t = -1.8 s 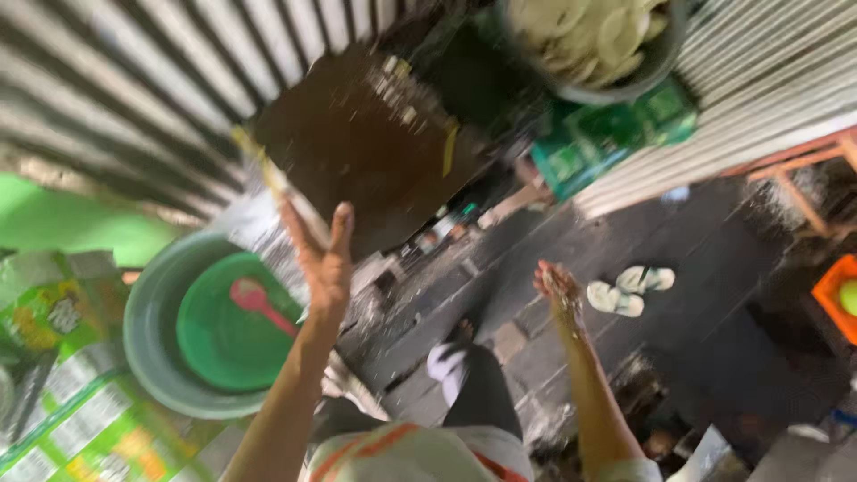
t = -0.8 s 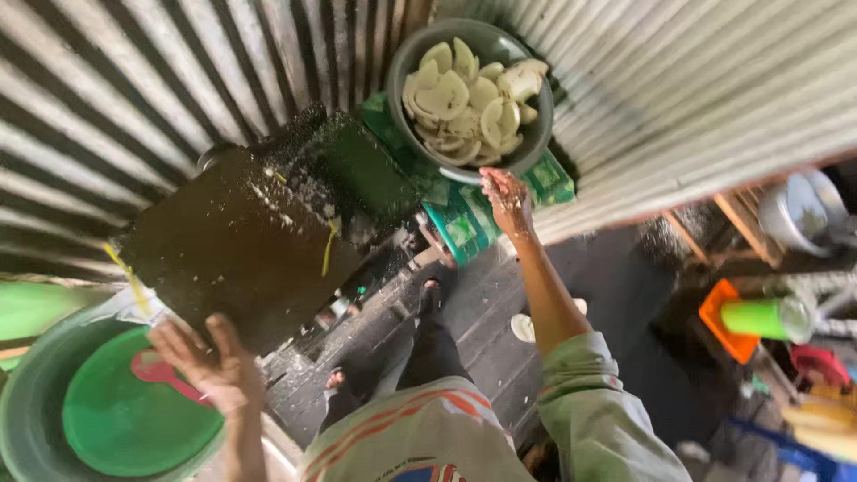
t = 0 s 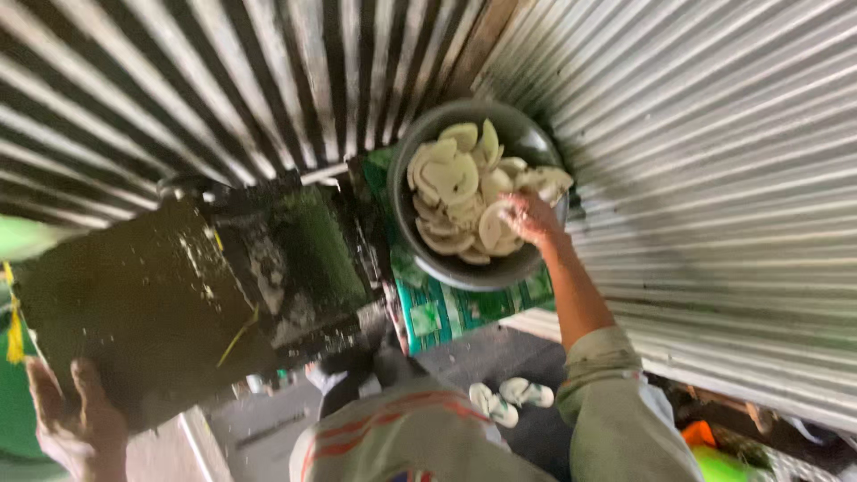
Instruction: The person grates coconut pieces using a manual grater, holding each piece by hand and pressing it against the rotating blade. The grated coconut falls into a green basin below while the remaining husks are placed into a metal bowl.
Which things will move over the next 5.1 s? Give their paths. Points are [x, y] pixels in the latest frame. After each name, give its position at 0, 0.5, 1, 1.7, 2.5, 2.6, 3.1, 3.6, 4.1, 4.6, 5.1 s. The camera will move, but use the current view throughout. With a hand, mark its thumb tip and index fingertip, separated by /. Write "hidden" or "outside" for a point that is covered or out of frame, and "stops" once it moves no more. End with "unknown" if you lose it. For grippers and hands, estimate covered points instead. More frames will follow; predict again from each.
small white coconut piece: [497, 225] [492, 222] [315, 261] [265, 266] [266, 259] [265, 260] [296, 272] [277, 296] [271, 291] [269, 284] [265, 277]
left hand: [78, 362]/[18, 365] [68, 375]/[45, 364] [70, 372]/[30, 372] [65, 374]/[19, 375] [59, 377]/[17, 376] [60, 376]/[18, 375] [62, 373]/[22, 372] [71, 369]/[25, 371] [75, 367]/[32, 369] [76, 366]/[32, 370] [75, 370]/[40, 366]
right hand: [505, 214]/[501, 202] [496, 221]/[495, 213] [360, 262]/[346, 245] [291, 267]/[279, 258] [284, 259]/[278, 248] [284, 258]/[278, 246] [313, 267]/[319, 273] [299, 299]/[295, 284] [297, 289]/[285, 276] [297, 287]/[294, 282] [289, 275]/[282, 269]

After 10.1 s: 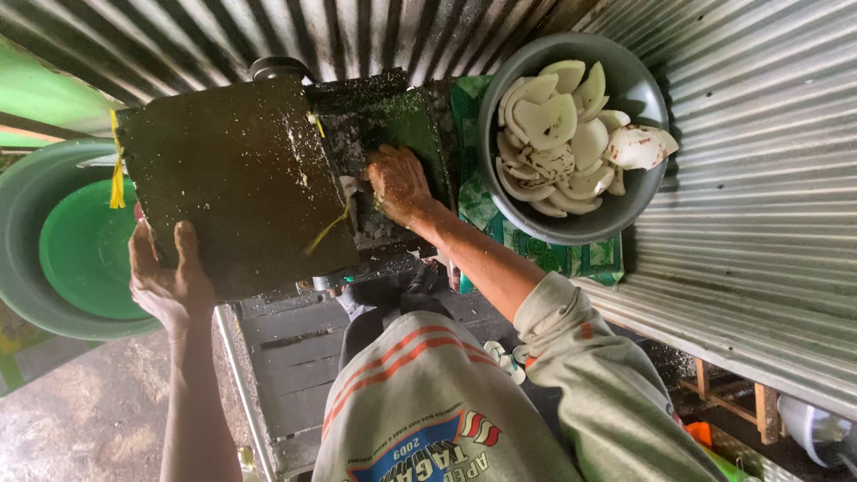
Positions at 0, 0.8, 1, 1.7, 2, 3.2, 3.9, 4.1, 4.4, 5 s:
large curved coconut piece: [548, 120] [548, 120] [548, 120] [548, 120] [548, 120] [414, 182] [385, 185] [381, 184] [378, 180] [388, 157]
left hand: [182, 225]/[144, 222] [180, 227]/[153, 224] [175, 238]/[167, 230] [187, 255]/[182, 238] [184, 232]/[159, 224] [186, 220]/[144, 222] stops
right hand: [375, 172]/[372, 176] [535, 112]/[535, 95] [558, 126]/[560, 114] [571, 111]/[568, 105] outside [423, 171]/[409, 144] [387, 195]/[385, 155] [380, 195]/[380, 155] [383, 190]/[381, 157] [390, 172]/[386, 124]

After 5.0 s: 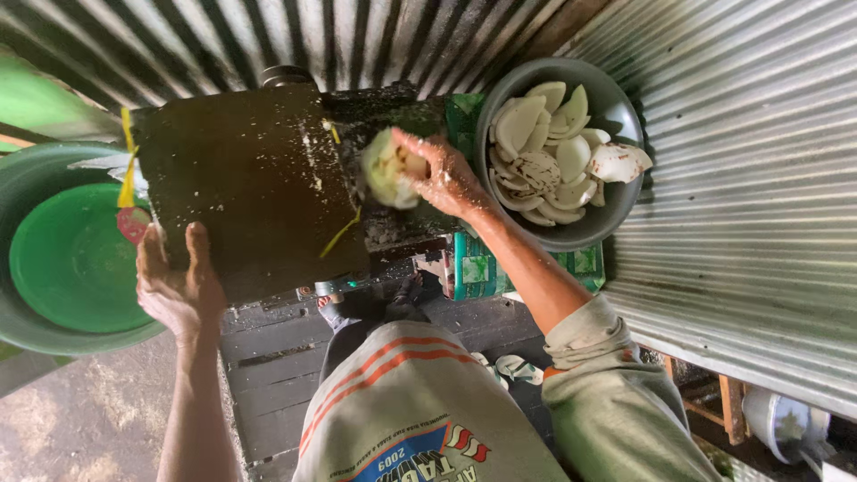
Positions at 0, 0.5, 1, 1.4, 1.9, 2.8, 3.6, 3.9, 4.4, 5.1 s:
large curved coconut piece: [392, 169] [378, 174] [370, 180] [371, 180] [369, 179] [366, 181] stops
right hand: [399, 183]/[397, 138] [391, 182]/[392, 146] [394, 195]/[394, 166] [395, 185]/[387, 157] [390, 182]/[384, 154] [386, 188]/[385, 174] [372, 185]/[381, 175] [378, 187]/[375, 151] [385, 184]/[374, 149] [386, 178]/[379, 160]

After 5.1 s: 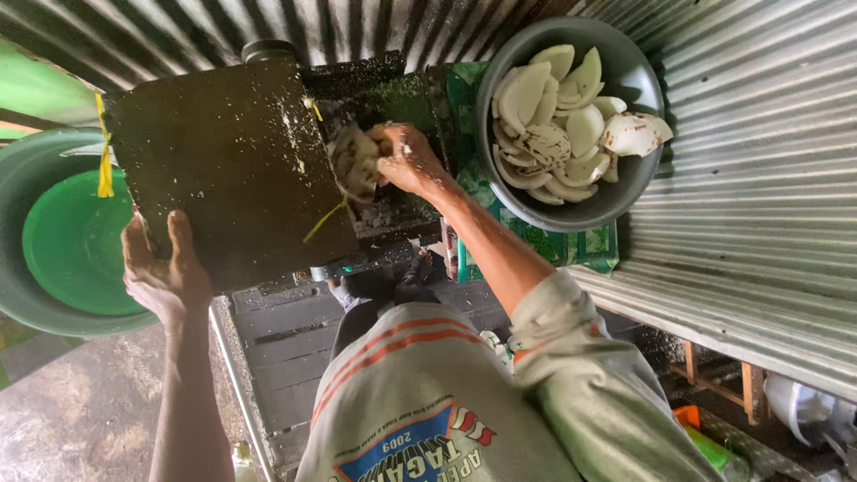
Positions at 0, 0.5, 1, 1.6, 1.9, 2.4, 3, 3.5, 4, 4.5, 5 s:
left hand: [177, 213]/[137, 213] [181, 218]/[146, 216] [181, 214]/[153, 218] [182, 215]/[151, 219] [178, 211]/[161, 228] [176, 212]/[138, 215] [179, 212]/[142, 215] [179, 216]/[146, 217] [184, 217]/[147, 214] [179, 218]/[143, 220] [171, 222]/[135, 232]
right hand: [382, 157]/[374, 139] [373, 172]/[380, 150] [369, 146]/[371, 149] [374, 136]/[365, 156] [357, 147]/[367, 156] [376, 153]/[378, 140] [390, 180]/[391, 172] [393, 171]/[390, 169] [388, 157]/[388, 156] [382, 169]/[379, 166] [382, 169]/[370, 163]

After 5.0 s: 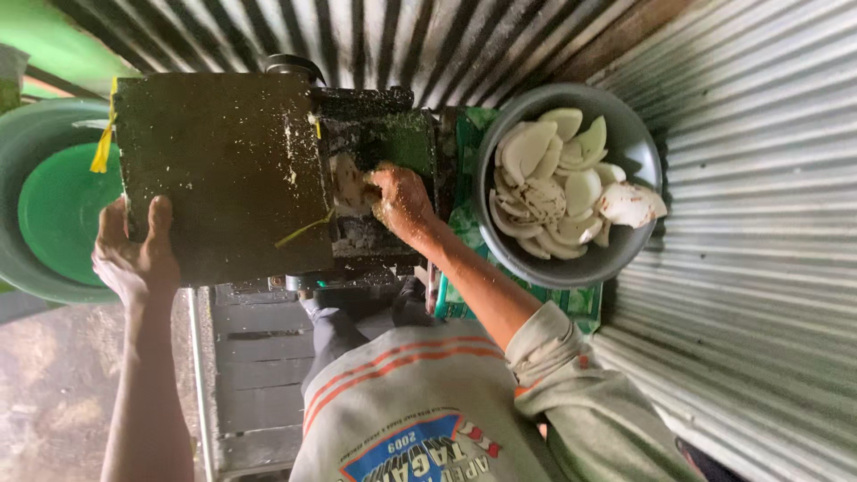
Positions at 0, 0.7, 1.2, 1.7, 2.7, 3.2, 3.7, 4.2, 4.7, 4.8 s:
right hand: [380, 189]/[370, 181] [383, 188]/[378, 185] [371, 179]/[370, 187] [360, 190]/[360, 179] [374, 171]/[365, 158] [367, 171]/[360, 157] [355, 177]/[357, 173] [360, 182]/[361, 183] [356, 186]/[354, 180] [351, 181]/[346, 184]

